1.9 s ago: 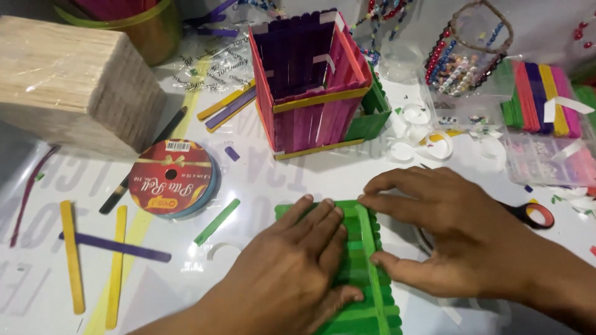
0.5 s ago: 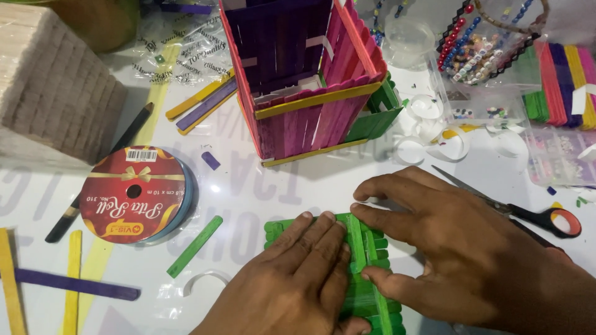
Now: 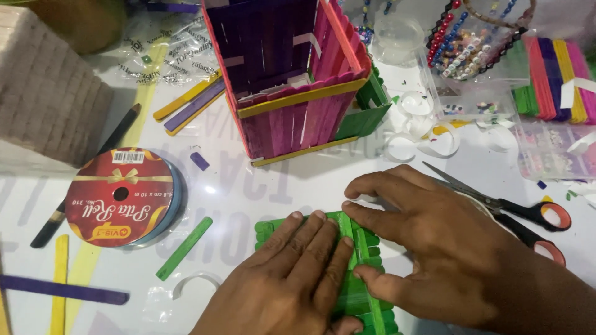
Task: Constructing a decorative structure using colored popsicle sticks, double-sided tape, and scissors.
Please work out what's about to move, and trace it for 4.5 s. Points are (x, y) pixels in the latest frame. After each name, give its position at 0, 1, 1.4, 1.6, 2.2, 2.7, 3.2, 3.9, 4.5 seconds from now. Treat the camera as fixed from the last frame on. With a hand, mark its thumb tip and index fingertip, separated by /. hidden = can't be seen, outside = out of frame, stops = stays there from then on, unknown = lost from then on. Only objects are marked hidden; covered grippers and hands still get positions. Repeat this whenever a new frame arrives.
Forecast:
green popsicle stick panel: (325, 288) (325, 288) (330, 291) (331, 296) (343, 300) (350, 322) (329, 301) outside outside
left hand: (365, 319)/(349, 242) (355, 290)/(347, 243) (374, 305)/(349, 247) (375, 320)/(346, 255) (361, 303)/(344, 230) (343, 274)/(354, 221) (351, 307)/(295, 166) (438, 293)/(333, 299) (416, 319)/(323, 296)
right hand: (362, 271)/(341, 216) (375, 232)/(360, 216) (360, 236)/(368, 235) (365, 239)/(380, 223) (433, 181)/(436, 175) (393, 286)/(373, 235) (408, 237)/(396, 205) (430, 273)/(444, 278) (415, 290)/(413, 292)

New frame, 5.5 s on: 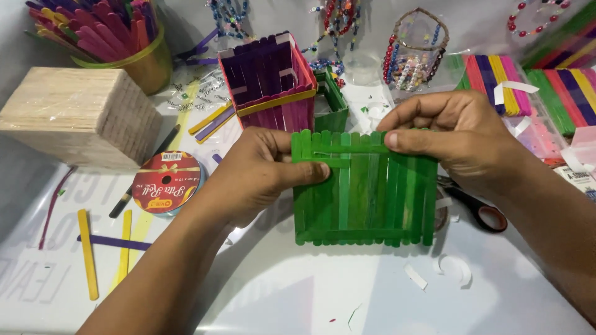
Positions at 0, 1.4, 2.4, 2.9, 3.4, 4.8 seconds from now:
green popsicle stick panel: (364, 189) (353, 176) (352, 151) (351, 169) (348, 154) (352, 169)
left hand: (330, 173)/(335, 163) (324, 155)/(328, 146) (323, 139)/(325, 124) (326, 141)/(331, 137) (313, 131)/(318, 126) (327, 153)/(331, 139)
right hand: (387, 142)/(381, 130) (381, 145)/(387, 148) (380, 142)/(376, 131) (379, 141)/(385, 135) (384, 136)/(376, 125) (386, 145)/(396, 150)

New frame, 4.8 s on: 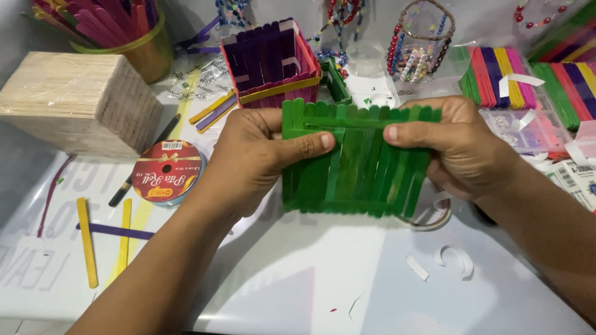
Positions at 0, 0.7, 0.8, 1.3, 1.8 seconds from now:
green popsicle stick panel: (357, 159) (347, 244) (349, 247) (340, 227) (342, 189)
left hand: (332, 141)/(335, 128) (357, 219)/(308, 212) (357, 219)/(307, 211) (342, 194)/(345, 184) (332, 162)/(334, 146)
right hand: (391, 135)/(402, 140) (350, 196)/(356, 204) (349, 197)/(366, 205) (358, 168)/(359, 186) (391, 168)/(381, 169)

